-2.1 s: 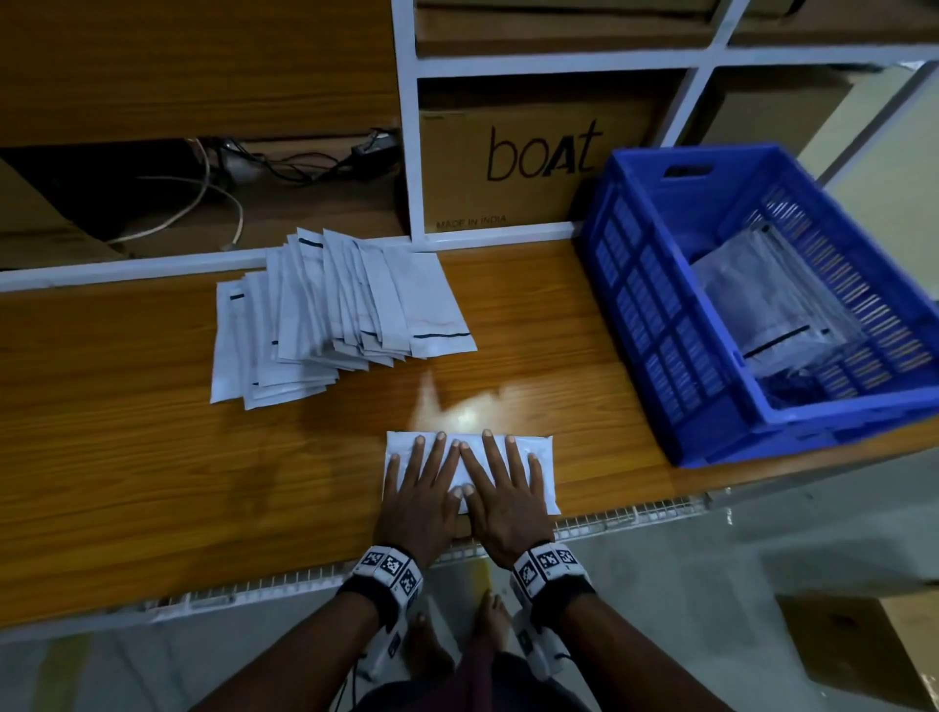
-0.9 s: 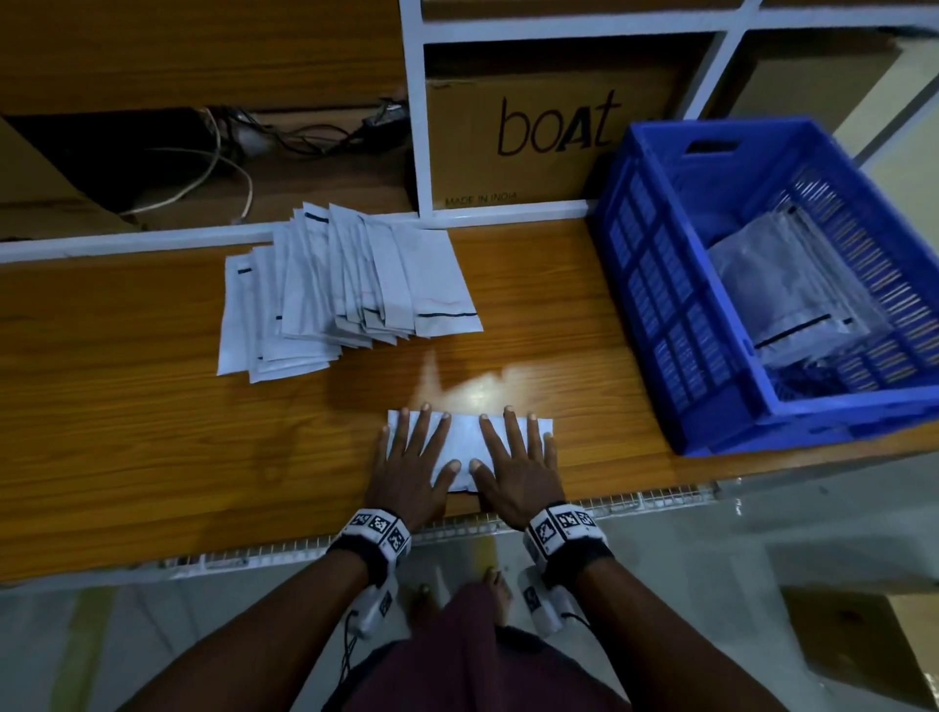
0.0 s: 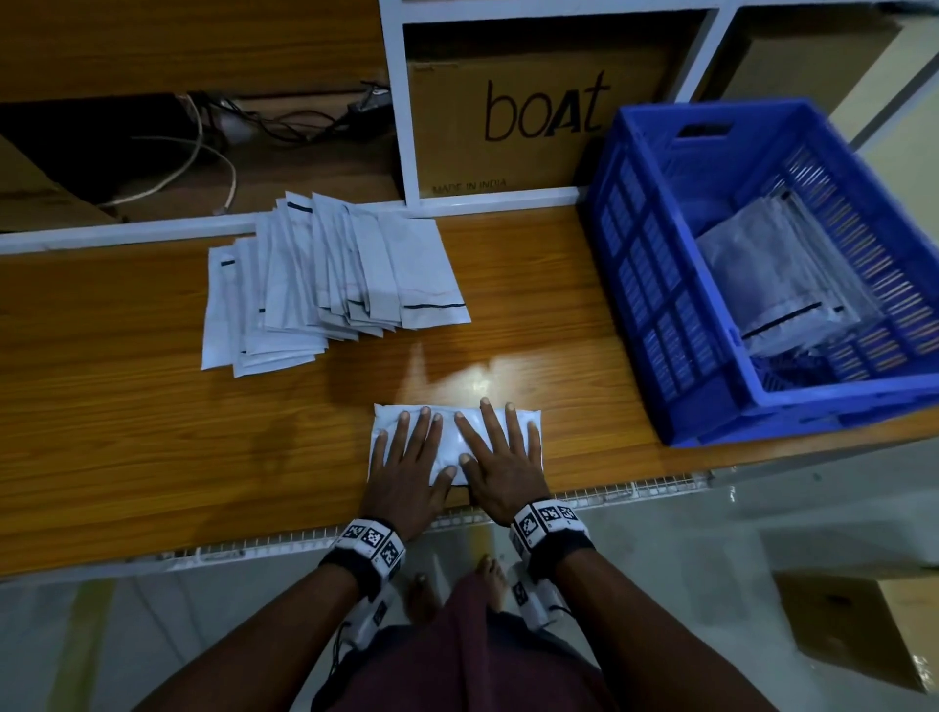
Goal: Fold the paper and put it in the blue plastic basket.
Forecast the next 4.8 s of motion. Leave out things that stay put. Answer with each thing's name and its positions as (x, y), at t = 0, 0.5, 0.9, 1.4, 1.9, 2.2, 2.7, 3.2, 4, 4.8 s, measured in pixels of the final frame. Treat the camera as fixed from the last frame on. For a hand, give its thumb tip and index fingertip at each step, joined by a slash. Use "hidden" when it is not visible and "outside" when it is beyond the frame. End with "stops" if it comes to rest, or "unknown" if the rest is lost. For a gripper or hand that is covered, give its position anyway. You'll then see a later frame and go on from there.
white paper envelope: (456, 445) (459, 445) (465, 430) (473, 435) stops
left hand: (450, 468)/(436, 419) (437, 436)/(442, 389) (438, 421)/(448, 401) (448, 466)/(452, 442) (465, 448)/(457, 405) (464, 446)/(457, 403) (461, 453)/(454, 411) (454, 452)/(434, 407) (461, 452)/(453, 407) (468, 456)/(463, 419)
right hand: (466, 455)/(464, 414) (486, 451)/(478, 399) (492, 423)/(481, 387) (498, 491)/(481, 445) (468, 447)/(472, 409) (475, 446)/(476, 410) (495, 446)/(501, 408) (485, 444)/(495, 402) (478, 450)/(487, 406) (473, 441)/(473, 402)

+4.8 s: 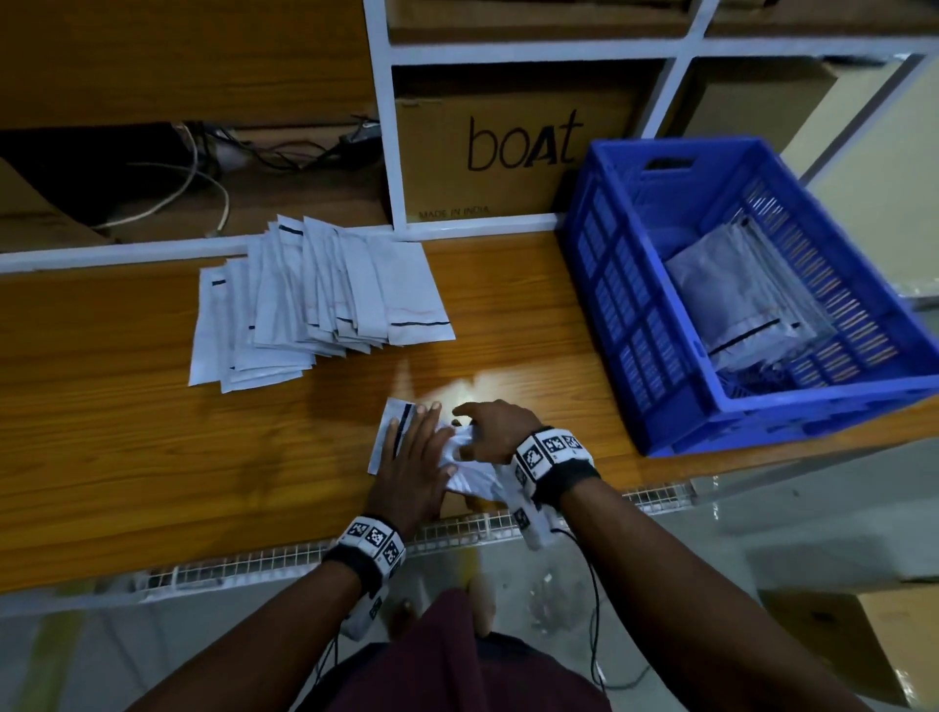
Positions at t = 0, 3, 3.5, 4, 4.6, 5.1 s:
white paper envelope: (455, 452) hidden hidden (726, 302) stops

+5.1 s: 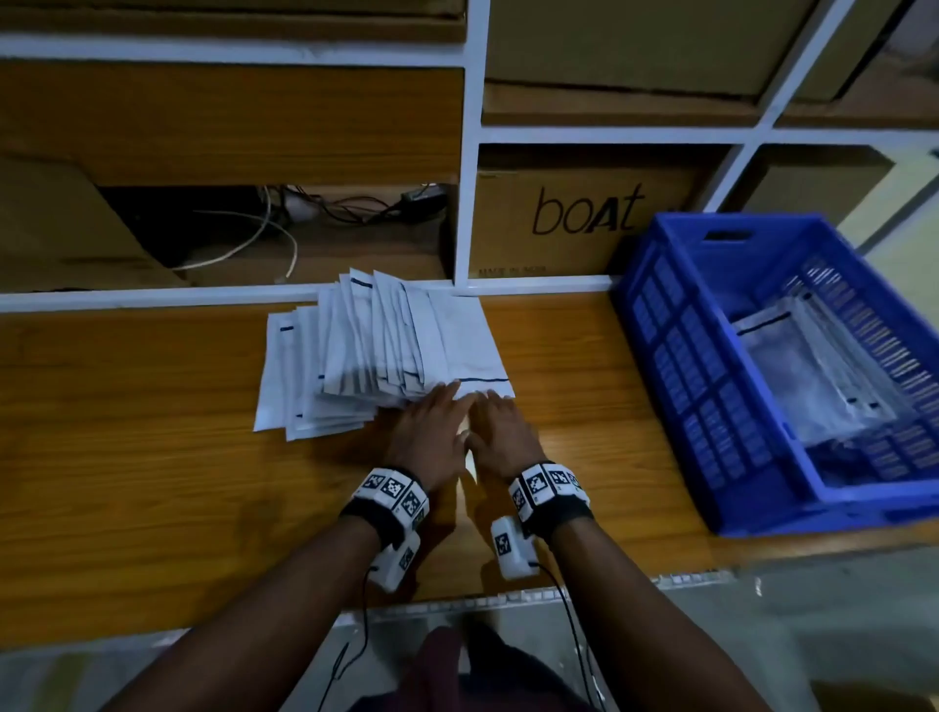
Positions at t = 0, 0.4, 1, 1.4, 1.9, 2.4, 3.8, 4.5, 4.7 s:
white paper envelope: (469, 345) (467, 338) (476, 344) (475, 347) (500, 410) (492, 494) (492, 502) stops
left hand: (465, 431)/(474, 387) (455, 370)/(465, 329) (459, 370)/(472, 331) (462, 370)/(482, 330) (492, 427)/(504, 391) (471, 534)/(484, 481) (473, 507)/(461, 465) (476, 514)/(470, 471) (477, 514)/(471, 473)
right hand: (466, 436)/(476, 394) (454, 393)/(462, 350) (468, 395)/(467, 355) (494, 381)/(479, 348) (528, 450)/(519, 409) (504, 541)/(506, 490) (502, 516)/(503, 472) (495, 519)/(490, 476) (494, 517)/(489, 476)

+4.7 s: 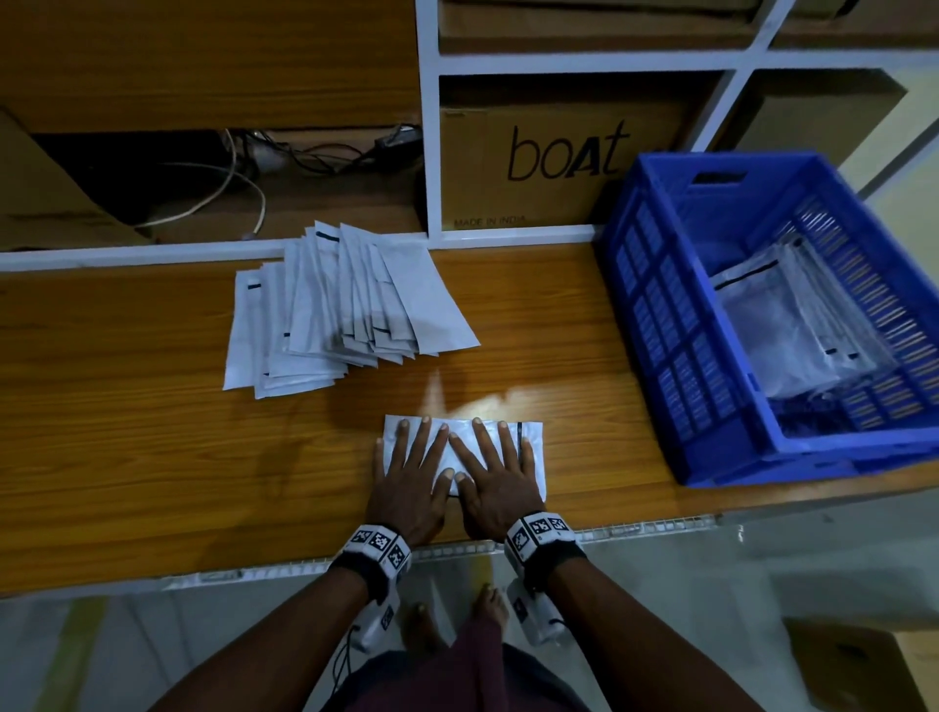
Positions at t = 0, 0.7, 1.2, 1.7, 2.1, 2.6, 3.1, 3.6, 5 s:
white paper envelope: (464, 458) (458, 460) (479, 411) (479, 456) (480, 455) (480, 455) (479, 457) (478, 455) (512, 450)
left hand: (446, 470)/(441, 430) (433, 451)/(439, 407) (430, 443)/(445, 421) (471, 465)/(465, 434) (469, 467)/(468, 424) (467, 471)/(461, 424) (469, 473)/(461, 427) (469, 477)/(459, 424) (461, 483)/(431, 432)
right hand: (460, 472)/(458, 433) (481, 456)/(471, 412) (491, 431)/(478, 400) (482, 480)/(475, 446) (485, 464)/(487, 426) (482, 465)/(488, 426) (477, 471)/(476, 429) (496, 463)/(499, 425) (511, 458)/(486, 421)

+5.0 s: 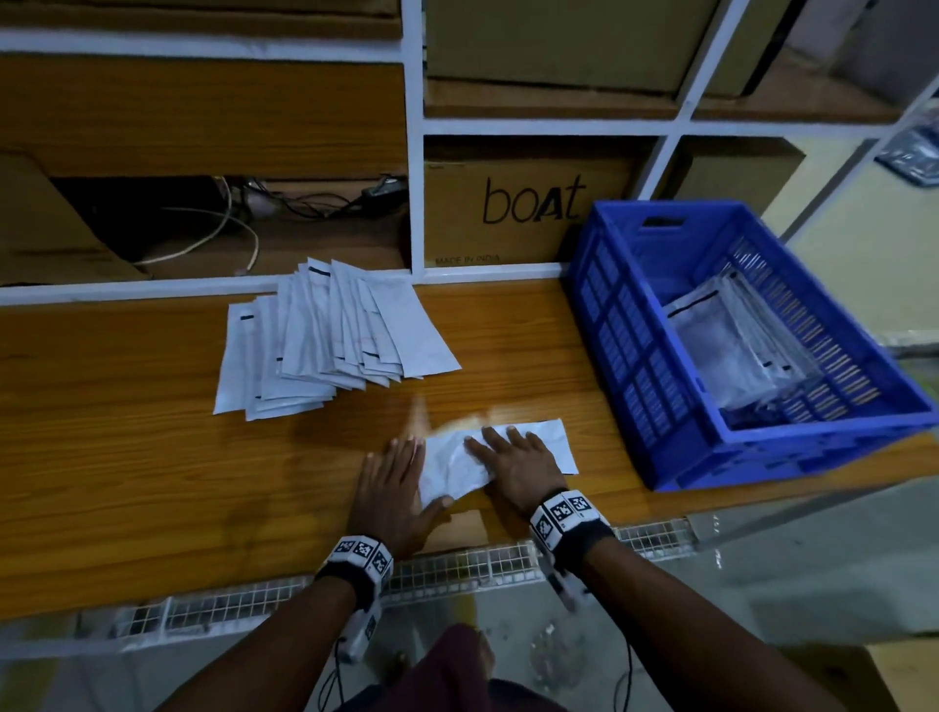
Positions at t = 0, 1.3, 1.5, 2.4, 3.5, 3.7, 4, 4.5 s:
white paper envelope: (494, 458) (713, 318) (701, 338) (713, 347) stops
left hand: (448, 492)/(417, 449) (441, 481)/(417, 436) (440, 487)/(418, 454) (440, 488)/(417, 447) (445, 484)/(421, 441) (443, 485)/(420, 443) (442, 488)/(428, 443) (409, 390)/(418, 355)
right hand: (494, 466)/(469, 434) (713, 314)/(723, 321) (703, 339)/(708, 315) (724, 400)/(699, 353) (730, 252)/(760, 188) (697, 263)/(735, 194) (547, 379)/(573, 320) (418, 413)/(430, 370)

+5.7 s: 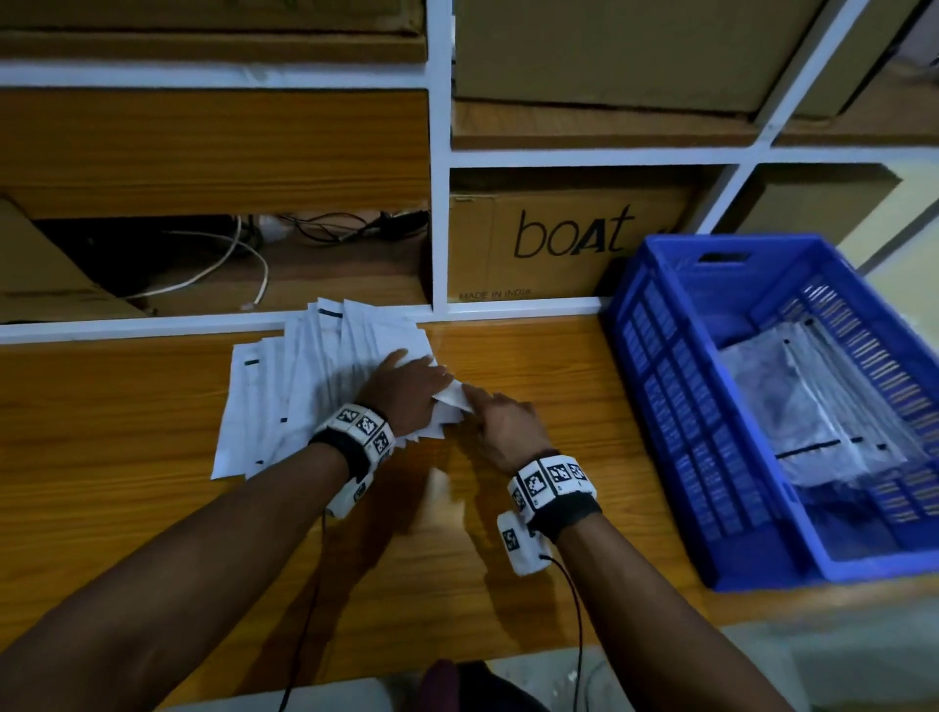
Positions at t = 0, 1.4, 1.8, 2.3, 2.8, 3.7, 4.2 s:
white paper envelope: (440, 388) (472, 571) stops
left hand: (434, 397)/(454, 371) (452, 589)/(449, 540) (451, 588)/(450, 537) (455, 589)/(450, 532) (436, 585)/(431, 528) (449, 597)/(442, 539) (440, 582)/(441, 530)
right hand: (472, 426)/(468, 384) (474, 593)/(471, 541) (470, 591)/(470, 540) (482, 580)/(490, 531) (449, 602)/(450, 548) (477, 593)/(480, 542) (484, 581)/(478, 527)

